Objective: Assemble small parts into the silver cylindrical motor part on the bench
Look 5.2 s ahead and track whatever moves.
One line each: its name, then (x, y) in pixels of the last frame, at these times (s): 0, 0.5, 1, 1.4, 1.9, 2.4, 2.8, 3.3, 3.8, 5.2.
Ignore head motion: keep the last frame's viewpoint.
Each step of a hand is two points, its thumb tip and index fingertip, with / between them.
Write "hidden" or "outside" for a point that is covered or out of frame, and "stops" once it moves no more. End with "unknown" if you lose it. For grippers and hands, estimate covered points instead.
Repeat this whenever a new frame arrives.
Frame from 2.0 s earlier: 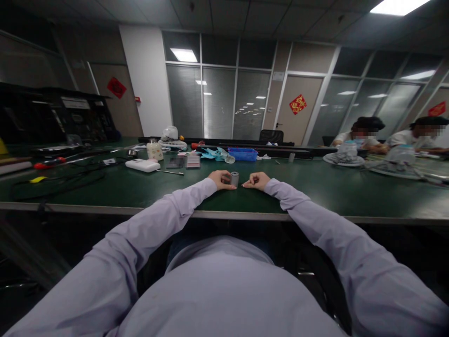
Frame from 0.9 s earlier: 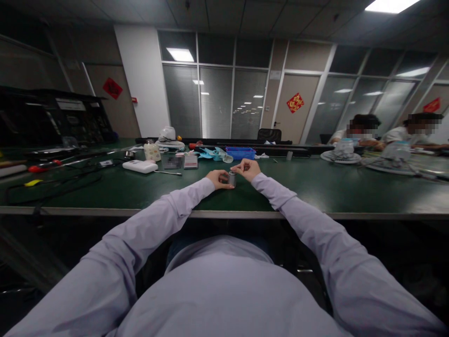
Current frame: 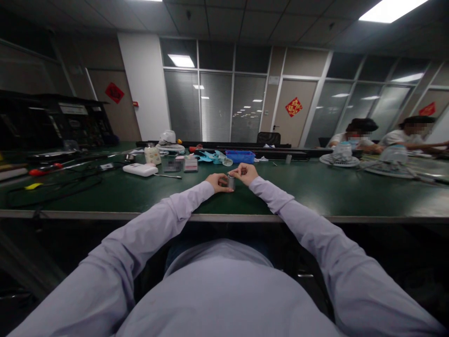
right hand: (231, 168)/(231, 171) (233, 167)/(233, 170) (234, 166)/(232, 167) (239, 180)/(238, 181) (233, 168)/(234, 171) (232, 168)/(232, 172) (240, 167)/(238, 166) (237, 181)/(235, 181) (233, 167)/(234, 171) (235, 166)/(234, 169)

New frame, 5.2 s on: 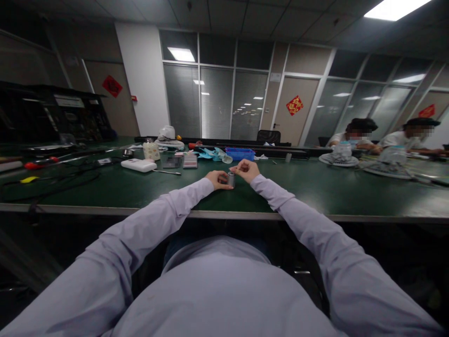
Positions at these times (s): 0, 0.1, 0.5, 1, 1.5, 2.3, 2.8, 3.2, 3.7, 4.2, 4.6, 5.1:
right hand: (234, 163)/(233, 167) (234, 163)/(233, 167) (234, 163)/(235, 164) (239, 180)/(238, 180) (232, 167)/(234, 167) (233, 165)/(233, 168) (237, 179)/(236, 180) (237, 175)/(237, 176) (228, 170)/(233, 168) (231, 167)/(233, 169) (232, 165)/(237, 164) (237, 180)/(237, 181)

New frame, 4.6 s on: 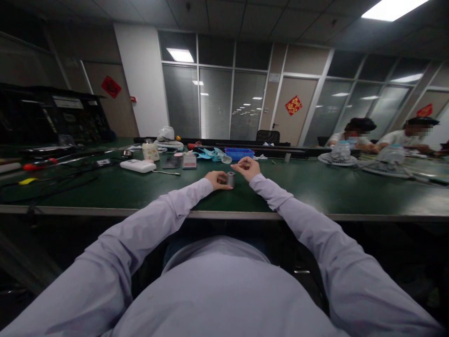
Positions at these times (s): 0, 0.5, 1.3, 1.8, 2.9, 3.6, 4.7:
right hand: (231, 165)/(237, 164) (237, 180)/(237, 181) (233, 170)/(233, 169) (230, 171)/(230, 171) (235, 173)/(234, 172) (236, 176)/(236, 175) (231, 169)/(233, 171)

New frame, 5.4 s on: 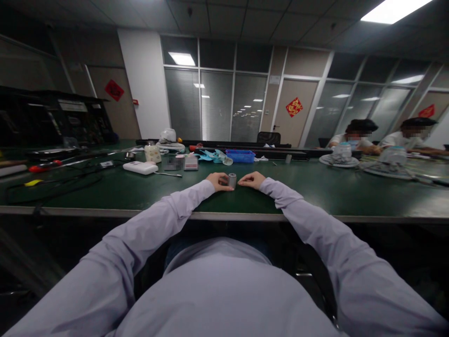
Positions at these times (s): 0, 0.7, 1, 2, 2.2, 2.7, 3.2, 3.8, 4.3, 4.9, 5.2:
right hand: (239, 179)/(240, 180) (232, 172)/(233, 172) (233, 170)/(234, 170) (232, 172)/(233, 173) (232, 172)/(233, 173) (237, 172)/(236, 172) (240, 184)/(241, 184) (232, 172)/(233, 172) (231, 172)/(233, 173) (238, 178)/(237, 177) (239, 186)/(238, 186)

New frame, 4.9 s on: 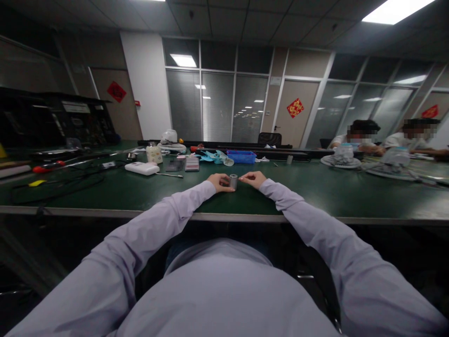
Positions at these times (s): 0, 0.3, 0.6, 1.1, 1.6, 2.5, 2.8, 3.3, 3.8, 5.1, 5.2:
right hand: (239, 179)/(238, 178) (240, 187)/(239, 187) (239, 184)/(240, 184) (234, 172)/(234, 171) (233, 173)/(235, 175) (240, 180)/(239, 180) (241, 188)/(241, 187) (240, 180)/(241, 180) (233, 171)/(234, 171) (240, 185)/(240, 185) (240, 186)/(240, 186)

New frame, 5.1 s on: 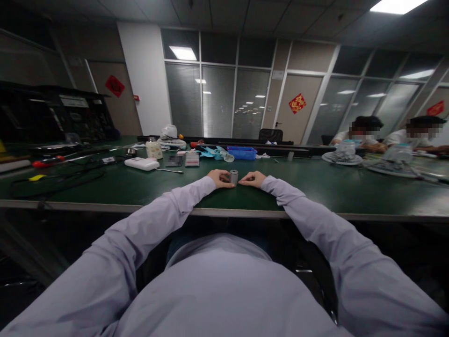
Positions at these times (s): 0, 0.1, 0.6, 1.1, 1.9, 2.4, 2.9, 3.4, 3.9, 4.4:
right hand: (240, 180)/(240, 181) (240, 182)/(240, 182) (240, 177)/(240, 177) (234, 167)/(234, 167) (233, 170)/(233, 171) (236, 167)/(235, 166) (241, 182)/(240, 181) (241, 173)/(240, 172) (235, 167)/(235, 166) (234, 167)/(234, 167)

